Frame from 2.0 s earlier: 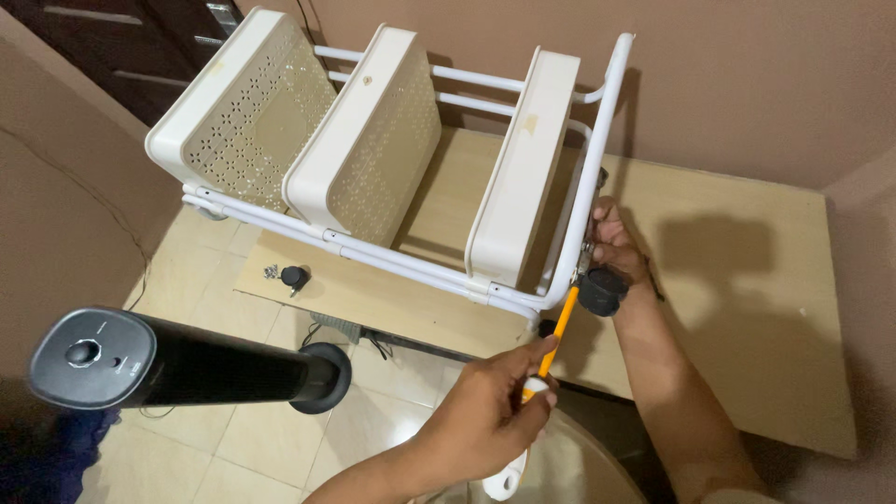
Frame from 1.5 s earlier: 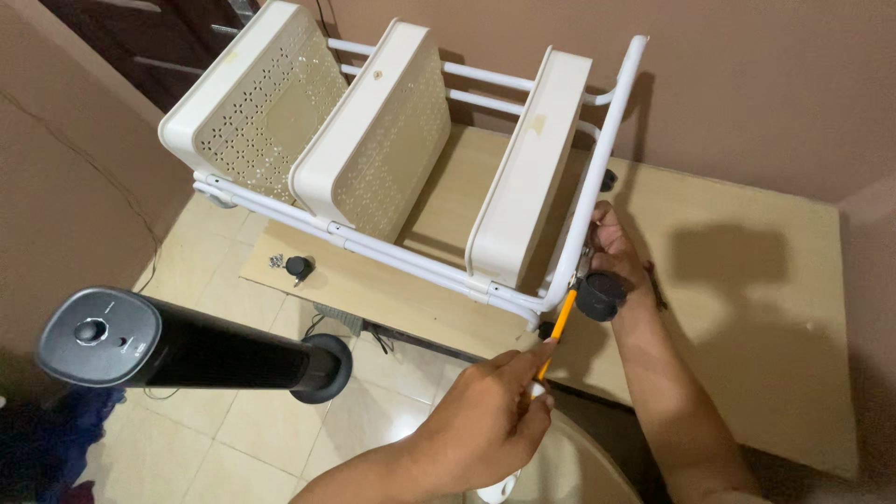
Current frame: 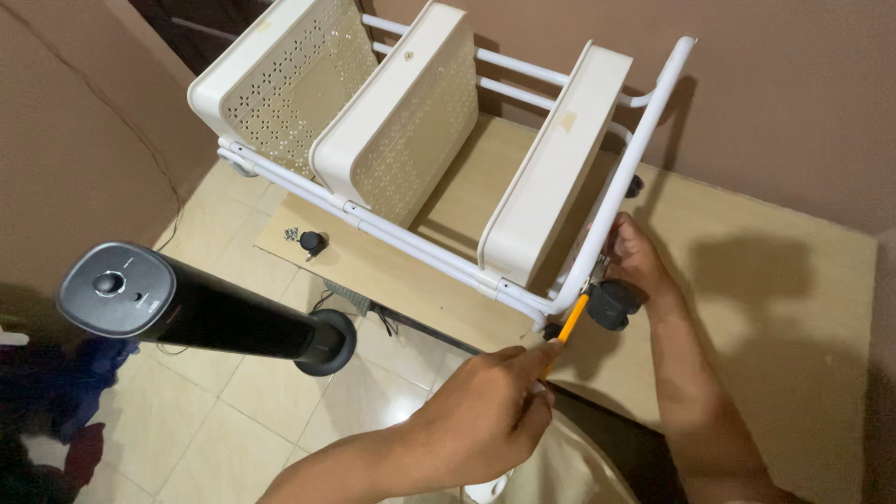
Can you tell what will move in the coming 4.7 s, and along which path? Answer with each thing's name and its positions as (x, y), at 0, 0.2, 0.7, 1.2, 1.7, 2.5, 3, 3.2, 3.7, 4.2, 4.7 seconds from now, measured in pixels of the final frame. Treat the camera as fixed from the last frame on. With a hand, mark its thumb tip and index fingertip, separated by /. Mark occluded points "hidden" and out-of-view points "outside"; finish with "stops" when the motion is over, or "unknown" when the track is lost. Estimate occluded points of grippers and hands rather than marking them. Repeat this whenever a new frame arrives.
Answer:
orange and white screwdriver: (542, 375) (542, 375) (547, 374) (540, 374) (542, 369) (536, 368) (531, 372) (525, 378) (524, 384) stops
adjustable wrench: (608, 252) (611, 238) (610, 231) (633, 214) (630, 222) (630, 207) (635, 202) (636, 206) (641, 209) (647, 209) (640, 219)
left hand: (543, 401)/(558, 345) (537, 406)/(554, 349) (545, 403)/(556, 350) (538, 397)/(553, 347) (540, 398)/(553, 342) (534, 398)/(548, 339) (526, 396)/(543, 339) (521, 401)/(539, 341) (522, 403)/(543, 346) stops
right hand: (598, 268)/(589, 225) (604, 272)/(590, 223) (597, 262)/(592, 214) (614, 254)/(625, 222) (615, 250)/(624, 223) (625, 231)/(618, 212) (625, 204)/(634, 175) (649, 148)/(640, 174) (690, 115)/(656, 144) (692, 103)/(672, 122) (668, 158)/(648, 162)

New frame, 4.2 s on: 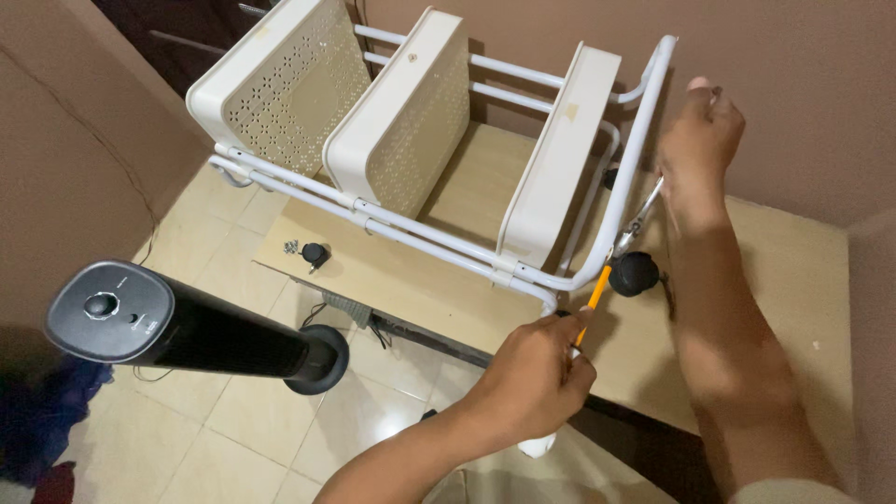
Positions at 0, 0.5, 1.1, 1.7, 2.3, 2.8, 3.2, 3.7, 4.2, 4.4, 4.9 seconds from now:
orange and white screwdriver: (575, 347) (576, 347) (601, 328) (604, 316) (600, 309) (595, 331) (585, 359) (558, 370) (543, 369) (538, 367) (521, 362)
adjustable wrench: (659, 185) (647, 200) (631, 203) (641, 197) (646, 197) (667, 182) (681, 181) (689, 197) (689, 210) (684, 240) (685, 322)
left hand: (579, 363)/(587, 314) (581, 362)/(588, 312) (598, 342)/(598, 306) (597, 343)/(598, 303) (595, 346)/(594, 304) (588, 357)/(589, 313) (589, 370)/(581, 357) (566, 388)/(565, 352) (551, 390)/(556, 337) (546, 381)/(551, 332) (537, 377)/(533, 319)
right hand: (697, 85)/(679, 104) (671, 141)/(651, 146) (644, 143)/(626, 152) (663, 128)/(649, 149) (665, 129)/(662, 151) (703, 100)/(696, 120) (725, 91)/(717, 115) (775, 103)/(760, 129) (775, 126)/(754, 156) (763, 196)/(756, 209) (754, 381)/(759, 373)

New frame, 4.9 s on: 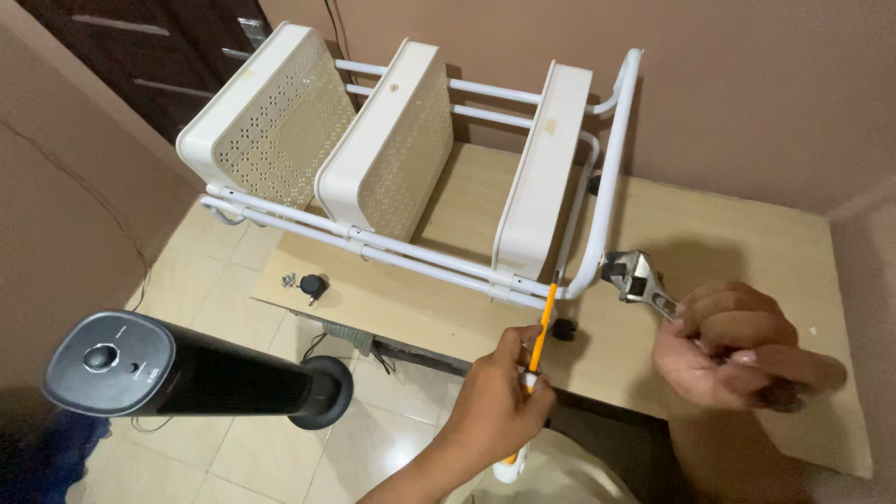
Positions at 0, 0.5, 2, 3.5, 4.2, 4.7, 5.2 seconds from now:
orange and white screwdriver: (533, 367) (471, 346) (489, 296) stops
adjustable wrench: (682, 316) (720, 336) (629, 354) (635, 328) (642, 300) (641, 324) (671, 326)
left hand: (548, 383)/(538, 327) (467, 350)/(487, 338) (606, 385)/(610, 329) (627, 312)/(635, 234) (626, 302)/(624, 218) (617, 275)/(609, 199) (617, 275)/(609, 200)
right hand: (752, 365)/(756, 358) (833, 305)/(796, 305) (642, 346)/(639, 348) (604, 329)/(595, 320) (606, 324)/(598, 311) (615, 334)/(622, 325) (637, 325)/(649, 314)

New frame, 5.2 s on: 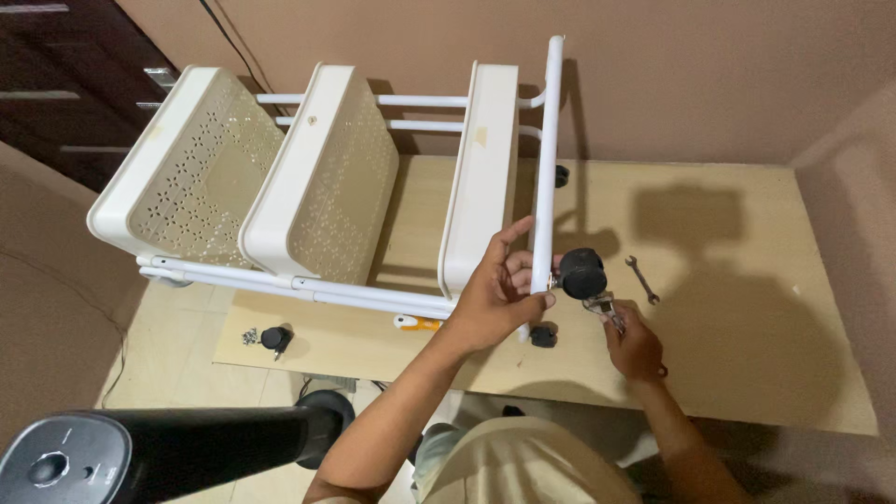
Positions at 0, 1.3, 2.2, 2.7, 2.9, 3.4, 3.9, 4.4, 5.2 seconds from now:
adjustable wrench: (624, 330) (561, 329) (612, 335) (614, 334) (605, 341) stops
small open-ended spanner: (643, 280) (643, 280) (643, 280) (643, 280) (640, 281) (626, 284) (566, 369) (556, 339) (544, 322)
left hand: (549, 300)/(529, 218) (540, 286)/(543, 242) (553, 290)/(545, 244) (553, 294)/(543, 248) (547, 295)/(542, 249) (538, 299)/(542, 252) (530, 302)/(539, 260) stops
right hand: (604, 319)/(615, 304) (564, 328)/(557, 314) (591, 324)/(599, 316) (597, 319)/(605, 311) (632, 292)/(649, 279) (620, 295)/(614, 302) (570, 382)/(567, 376) (560, 344)/(557, 339) (546, 327)/(549, 318)

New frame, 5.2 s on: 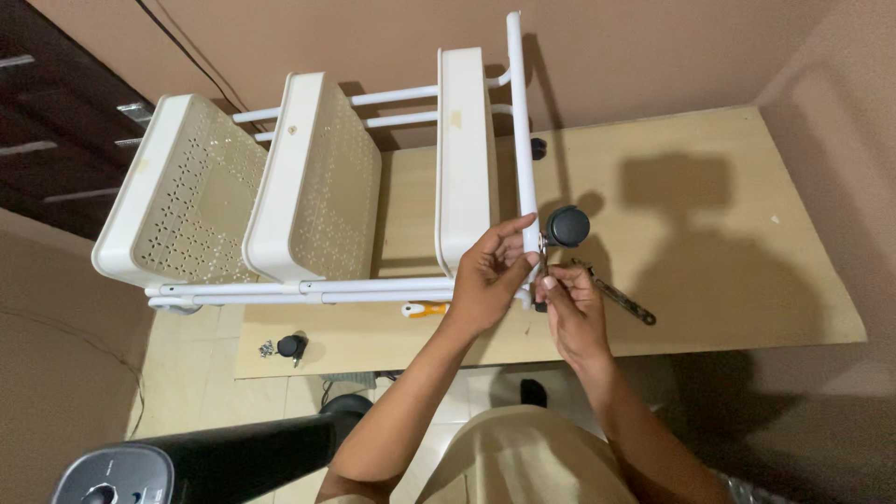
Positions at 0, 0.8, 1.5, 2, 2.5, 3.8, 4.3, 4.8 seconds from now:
small open-ended spanner: (546, 274) (544, 222) (542, 182) (544, 172) (519, 183) (405, 330) (414, 352) (430, 354)
left hand: (536, 257)/(532, 218) (549, 258)/(536, 219) (549, 249)/(534, 218) (552, 254)/(537, 221) (545, 257)/(528, 221) (532, 298)/(500, 252) (526, 275)/(542, 272) (533, 273)/(537, 285)
right hand: (549, 283)/(551, 275) (557, 229)/(558, 212) (546, 214)/(539, 187) (558, 186)/(550, 153) (544, 171)/(540, 147) (550, 268)/(551, 244) (534, 313)/(536, 292) (522, 340)/(529, 321)

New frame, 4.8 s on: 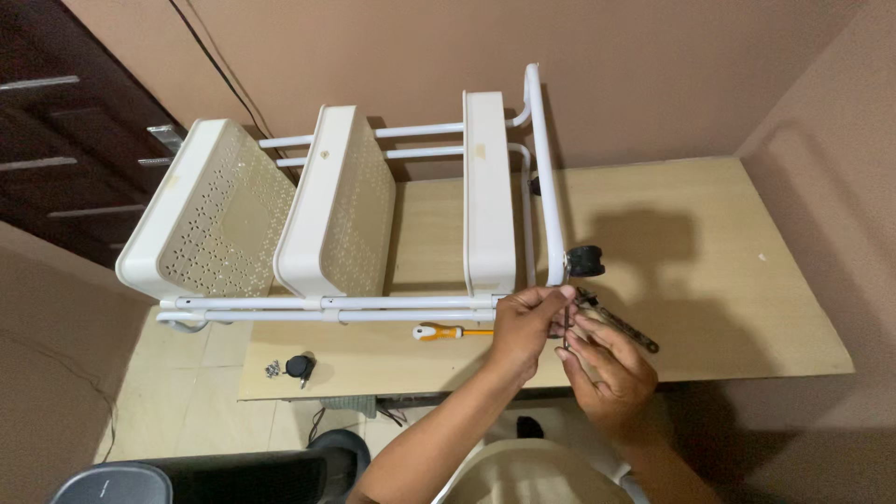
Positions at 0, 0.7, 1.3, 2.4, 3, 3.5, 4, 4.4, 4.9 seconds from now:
small open-ended spanner: (566, 319) (563, 317) (568, 294) (572, 240) (586, 214) (612, 214) (587, 231) (575, 244) (571, 263)
left hand: (566, 289)/(570, 301) (565, 297)/(565, 292) (561, 272)/(559, 254) (574, 274)/(568, 256) (575, 275)/(568, 258) (569, 275)/(563, 259) (565, 276)/(559, 260) stops
right hand: (560, 352)/(569, 332) (572, 321)/(558, 317) (573, 305)/(566, 299) (573, 248)/(565, 239) (587, 232)/(587, 218) (620, 216)/(621, 216) (604, 228)/(600, 227) (587, 240)/(584, 230) (587, 261)/(595, 255)

